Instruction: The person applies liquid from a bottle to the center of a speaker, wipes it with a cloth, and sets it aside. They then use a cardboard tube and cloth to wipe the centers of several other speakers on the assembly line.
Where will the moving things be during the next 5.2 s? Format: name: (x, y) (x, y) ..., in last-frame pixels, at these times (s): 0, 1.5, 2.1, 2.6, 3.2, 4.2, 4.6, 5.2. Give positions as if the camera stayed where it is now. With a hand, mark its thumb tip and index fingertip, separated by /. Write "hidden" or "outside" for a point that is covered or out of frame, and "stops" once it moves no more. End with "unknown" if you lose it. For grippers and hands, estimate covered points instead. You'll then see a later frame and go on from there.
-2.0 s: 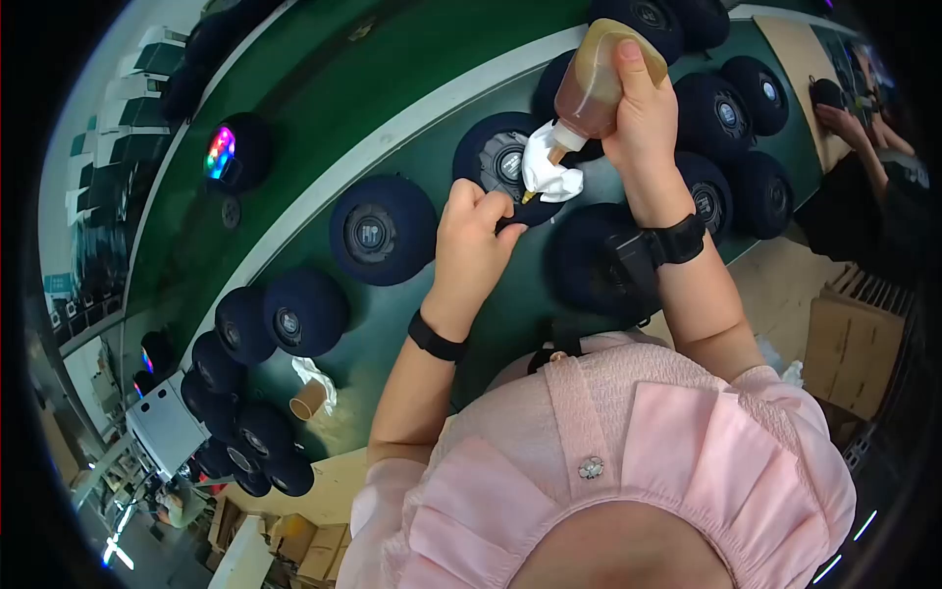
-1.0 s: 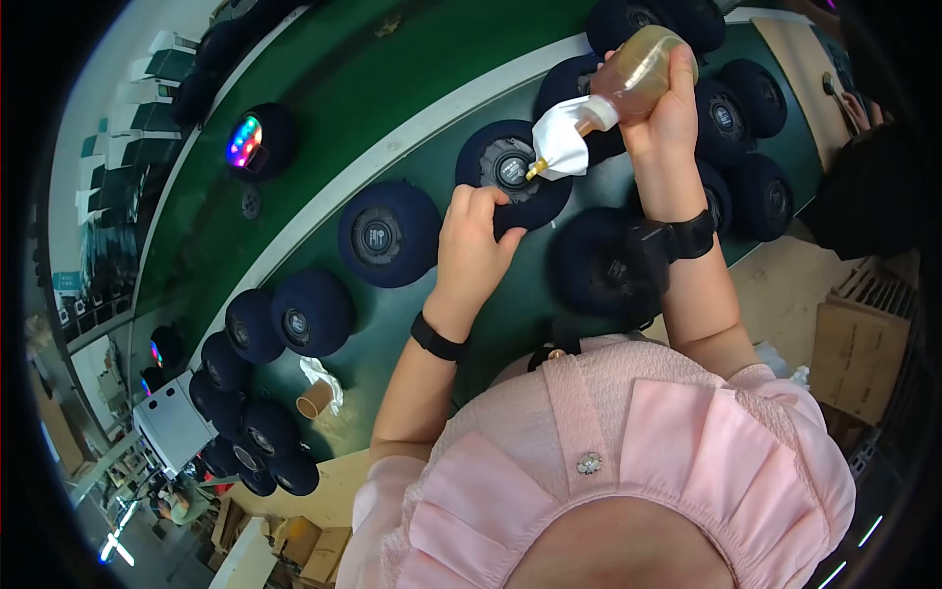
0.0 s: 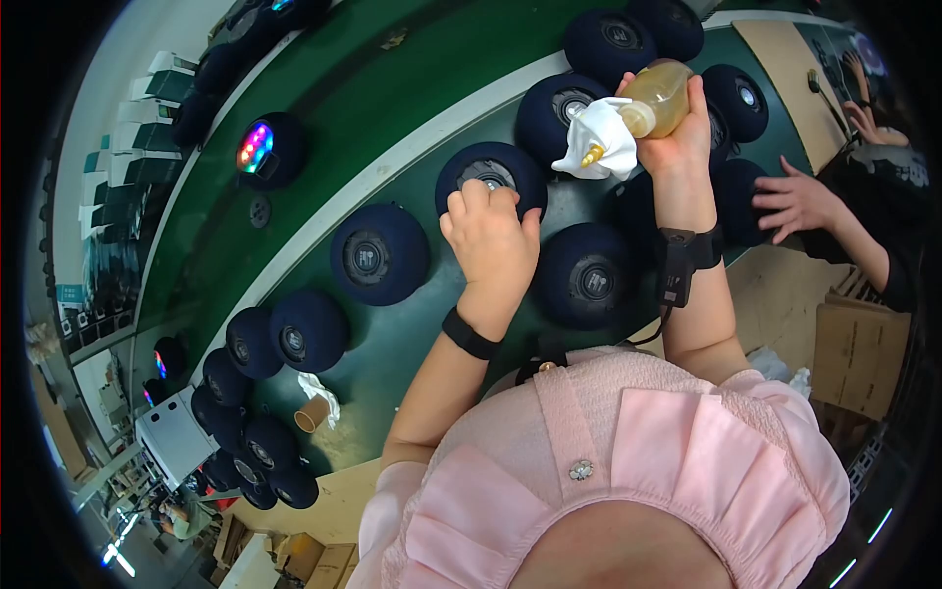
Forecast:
glue bottle with white cloth on nozzle: (648, 103) (571, 93) (642, 103) (674, 121) (693, 137) (686, 119) (666, 187) (551, 272)
round navy speaker: (490, 191) (488, 189) (490, 188) (386, 246) stops
round navy speaker with colored lights: (271, 152) (271, 152) (271, 152) (294, 111) (336, 87) (243, 448) (270, 418) (282, 425)
left hand: (529, 214)/(515, 202) (528, 220)/(526, 215) (524, 216)/(516, 214) (292, 95)/(265, 103) (332, 82)/(298, 103) (249, 447)/(215, 465) (296, 420)/(256, 421) (307, 449)/(285, 450)
right hand: (694, 80)/(650, 68) (553, 88)/(594, 38) (690, 82)/(650, 73) (718, 99)/(682, 87) (732, 114)/(695, 103) (717, 93)/(668, 84) (712, 149)/(640, 134) (586, 230)/(526, 228)

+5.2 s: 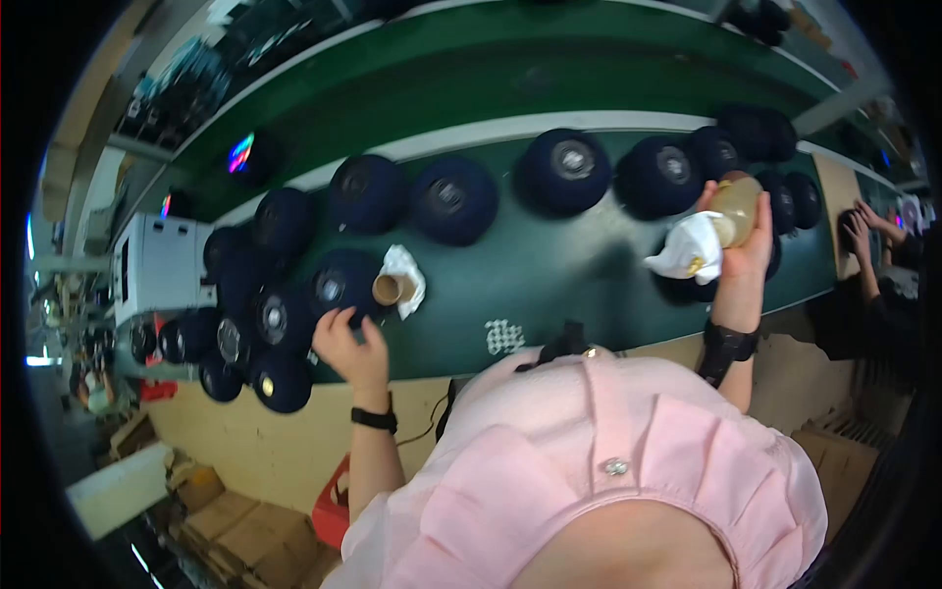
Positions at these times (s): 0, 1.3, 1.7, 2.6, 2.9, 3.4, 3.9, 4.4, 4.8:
glue bottle with white cloth on nozzle: (730, 214) (754, 255) (744, 250) (742, 234) (735, 222) (711, 220) (735, 230) (712, 237) (721, 223)
cardboard tube with white cloth: (395, 287) (574, 143) (582, 147) (277, 298) (316, 283) (322, 282) (375, 262) (402, 305) (399, 304)
left hand: (367, 323)/(346, 307) (589, 153)/(581, 114) (589, 157)/(586, 121) (274, 301)/(251, 295) (317, 287)/(290, 275) (320, 289)/(291, 276) (379, 282)/(347, 249) (420, 324)/(391, 285) (574, 156)/(555, 123)
right hand: (760, 192)/(727, 180) (785, 246)/(756, 227) (774, 241)/(747, 223) (768, 220)/(739, 203) (762, 205)/(728, 192) (737, 201)/(706, 191) (765, 214)/(733, 201) (746, 217)/(711, 205) (755, 211)/(721, 194)

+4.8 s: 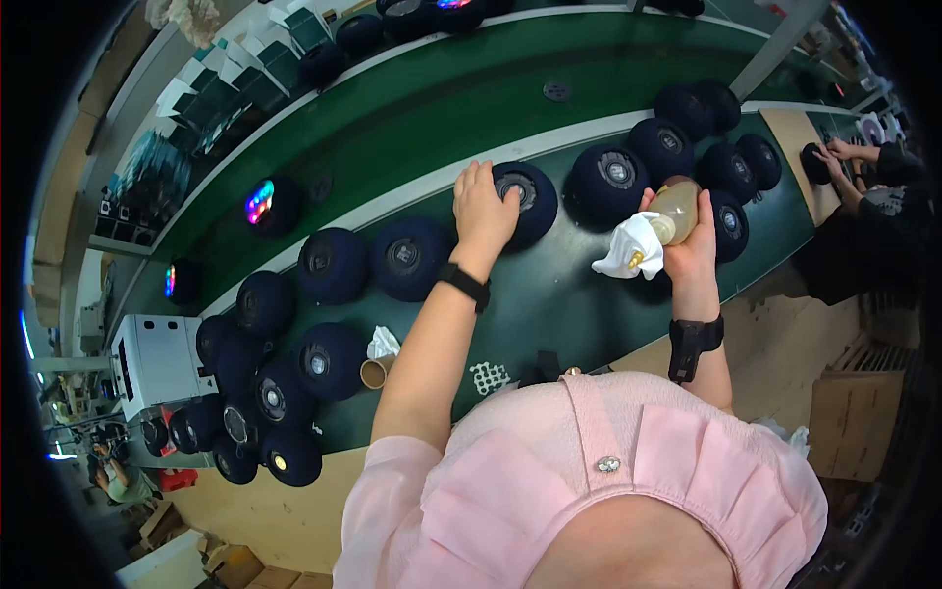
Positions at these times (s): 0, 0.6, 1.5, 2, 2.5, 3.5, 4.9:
glue bottle with white cloth on nozzle: (671, 215) (643, 185) (600, 152) (572, 157) (573, 154) (665, 190) (575, 182)
round navy speaker: (517, 203) (528, 255) (534, 267) (539, 269) (539, 266) (535, 268) (541, 287)
left hand: (511, 190)/(486, 163) (514, 240)/(501, 222) (506, 232)/(506, 229) (507, 230)/(507, 229) (505, 225)/(507, 222) (522, 273)/(499, 266) (506, 276)/(497, 255)
right hand: (702, 192)/(664, 186) (688, 163)/(649, 153) (636, 122)/(604, 122) (585, 125)/(580, 122) (573, 138)/(593, 114) (702, 174)/(664, 161) (583, 154)/(579, 152)

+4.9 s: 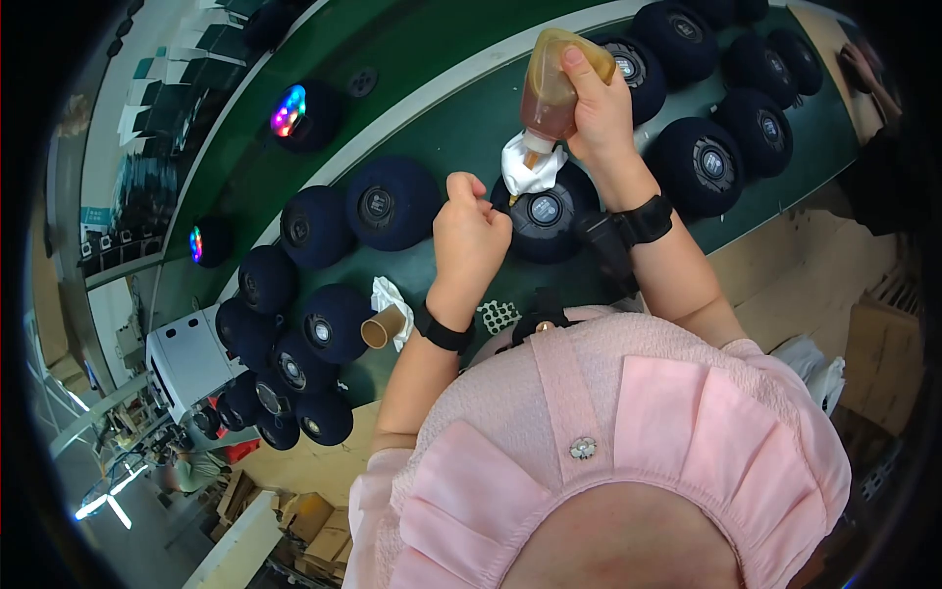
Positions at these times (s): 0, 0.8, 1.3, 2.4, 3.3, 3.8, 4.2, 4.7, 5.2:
glue bottle with white cloth on nozzle: (559, 88) (585, 100) (802, 129) (645, 113) (634, 116) (747, 130) (707, 117) (658, 103) (648, 102)
round navy speaker: (546, 211) (547, 207) (543, 202) (533, 180) (532, 179) (535, 178) (533, 171) stops
left hand: (491, 213)/(476, 191) (495, 209)/(482, 194) (508, 204)/(496, 193) (537, 234)/(519, 225) (539, 231)/(522, 218) (578, 223)/(558, 204) (568, 210)/(564, 208) stops
right hand: (562, 51)/(560, 48) (599, 69)/(599, 56) (859, 147)/(818, 86) (690, 88)/(655, 74) (675, 92)/(649, 74) (804, 131)/(759, 94) (762, 111)/(721, 87) (687, 81)/(682, 67) (651, 89)/(678, 60)

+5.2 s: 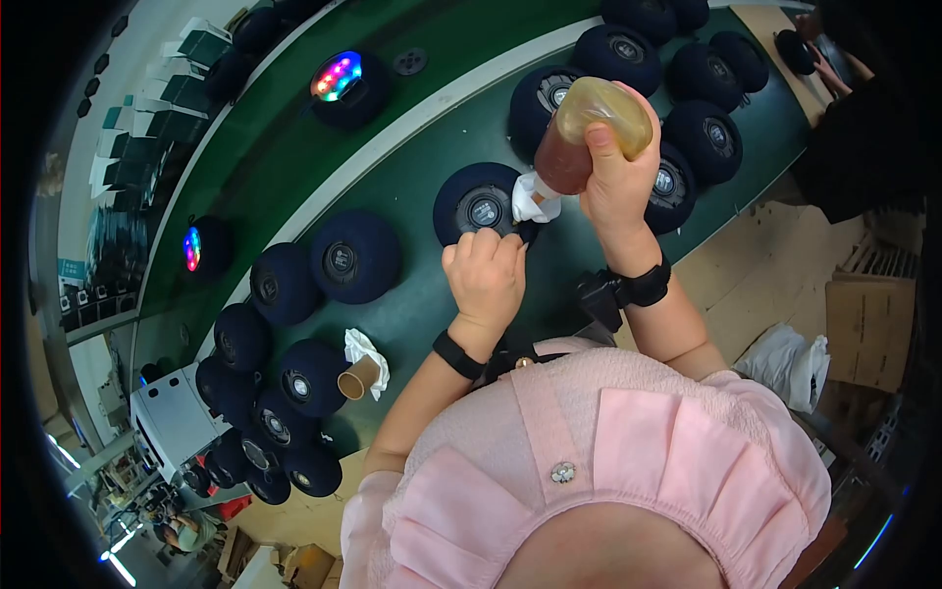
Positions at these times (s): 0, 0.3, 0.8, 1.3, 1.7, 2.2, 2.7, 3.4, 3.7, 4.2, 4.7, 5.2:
glue bottle with white cloth on nozzle: (589, 135) (586, 156) (651, 128) (711, 157) (745, 188) (749, 205) (802, 240) (766, 187) (728, 190) (715, 175) (744, 187) (725, 161)
round navy speaker: (484, 211) (497, 199) (496, 196) (511, 195) (567, 195) (580, 190) stops
round navy speaker with colored lights: (349, 88) (349, 88) (349, 88) (349, 88) (349, 88) (349, 88) (403, 38) (455, 154) (465, 224) (445, 167) (454, 151) (454, 151)
round navy speaker with colored lights: (206, 246) (206, 246) (206, 246) (206, 246) (206, 246) (206, 246) (206, 246) (206, 246) (206, 246) (206, 246) (242, 184) (291, 143)
left hand: (522, 248)/(519, 247) (521, 248)/(518, 246) (517, 240)/(513, 229) (506, 247)/(466, 187) (571, 243)/(534, 189) (469, 157)/(429, 139) (389, 38)/(390, 59) (478, 196)/(462, 136) (502, 282)/(504, 248) (485, 193)/(420, 146) (241, 185)/(239, 181) (317, 170)/(275, 127)
right hand: (590, 124)/(616, 88) (555, 174)/(616, 100) (706, 113)/(658, 93) (752, 150)/(715, 127) (778, 185)/(754, 162) (780, 203)/(751, 179) (828, 239)/(806, 218) (795, 180)/(766, 160) (762, 172)/(725, 157) (749, 157)/(704, 144) (778, 173)/(742, 157) (753, 146)/(713, 130)

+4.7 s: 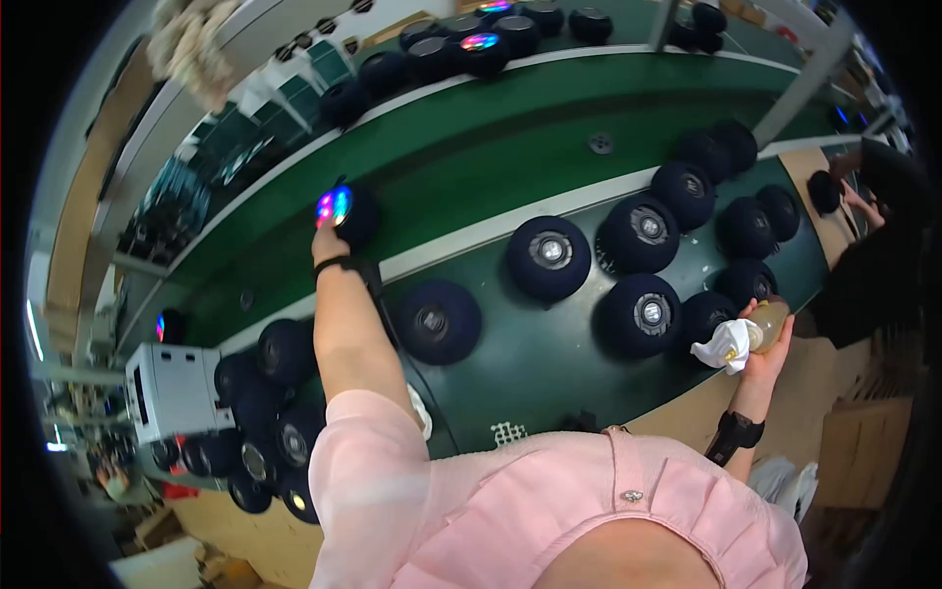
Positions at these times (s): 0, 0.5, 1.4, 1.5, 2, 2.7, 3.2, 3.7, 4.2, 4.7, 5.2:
glue bottle with white cloth on nozzle: (762, 325) (751, 304) (736, 313) (732, 309) (693, 296) (652, 285) (629, 293) (640, 290) (648, 286) (649, 283) (675, 282)
cardboard tube with white cloth: (421, 417) (421, 417) (421, 417) (421, 417) (421, 417) (399, 450) (346, 471) (341, 478) (330, 481) stops
round navy speaker with colored lights: (347, 215) (431, 205) (466, 249) stops
round navy speaker: (439, 321) (439, 321) (443, 327) (442, 327) (443, 329) (441, 330) (441, 330) (441, 330) (441, 330) (524, 354) (574, 367)
round navy speaker: (355, 320) (355, 320) (355, 320) (355, 320) (355, 320) (355, 320) (355, 320) (355, 320) (361, 321) (443, 341) (487, 356)
left hand: (335, 214)/(332, 209) (428, 235)/(406, 181) (448, 333)/(429, 286) (440, 361)/(425, 296) (451, 339)/(429, 295) (391, 454)/(382, 457) (349, 480)/(333, 481) (332, 469)/(318, 471) (356, 313)/(317, 289) (461, 362)/(430, 304) (355, 399)/(326, 394)
right hand: (790, 314)/(765, 301) (775, 293)/(747, 279) (760, 302)/(730, 287) (756, 296)/(724, 282) (717, 272)/(681, 268) (674, 251)/(634, 258) (654, 253)/(610, 266) (666, 252)/(625, 260) (674, 251)/(634, 257) (672, 247)/(634, 253) (704, 251)/(664, 253)

